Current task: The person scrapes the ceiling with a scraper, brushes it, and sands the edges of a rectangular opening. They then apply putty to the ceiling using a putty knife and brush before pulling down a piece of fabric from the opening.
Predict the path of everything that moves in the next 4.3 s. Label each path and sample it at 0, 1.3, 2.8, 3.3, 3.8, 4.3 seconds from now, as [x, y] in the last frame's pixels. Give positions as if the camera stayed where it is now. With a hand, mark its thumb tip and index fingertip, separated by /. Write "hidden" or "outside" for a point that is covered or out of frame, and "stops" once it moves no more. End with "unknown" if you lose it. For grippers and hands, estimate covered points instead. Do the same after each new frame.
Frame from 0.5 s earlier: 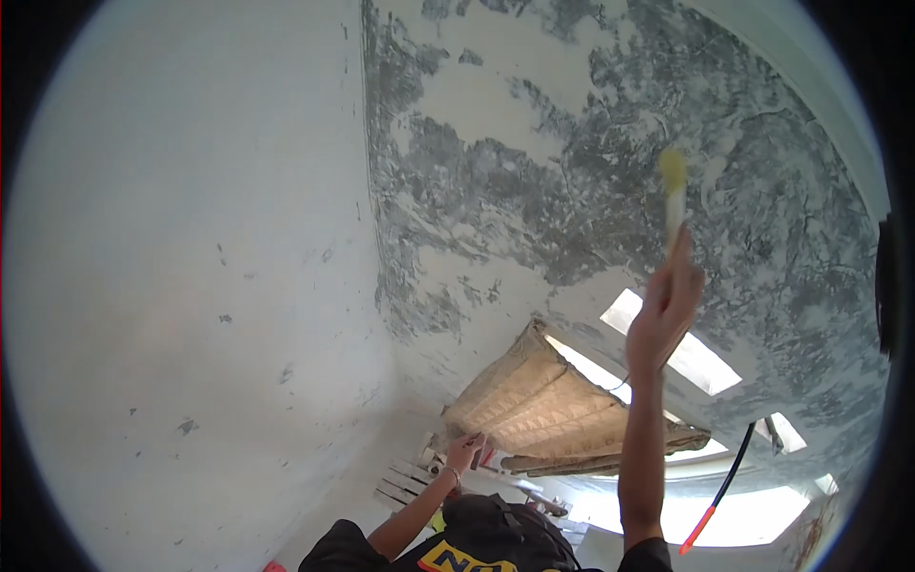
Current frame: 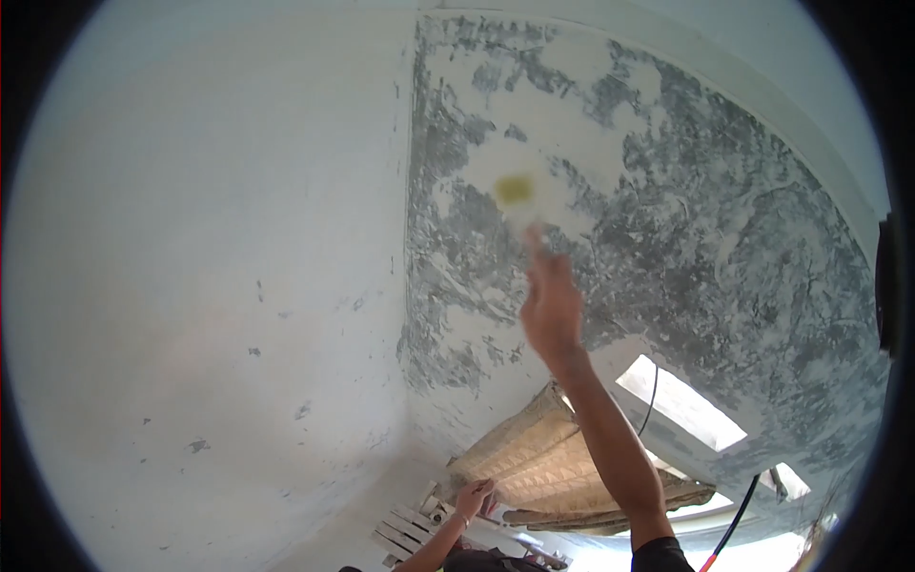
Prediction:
paintbrush with yellow bristles: [523, 214] [453, 351] outside [769, 505] [761, 515] outside
long black and orange scraper: [735, 522] [735, 522] [735, 522] [735, 527] [735, 524] [660, 570]
dark-handled metal putty knife: [778, 483] [778, 483] [778, 483] [778, 483] [770, 508] hidden
left hand: [491, 484]/[489, 484] [430, 483]/[431, 488] [598, 543]/[595, 543] [721, 545]/[715, 538] [691, 561]/[694, 546] outside
right hand: [536, 286]/[533, 243] [480, 381]/[471, 354] outside [773, 516]/[783, 505] [771, 515]/[776, 511] outside

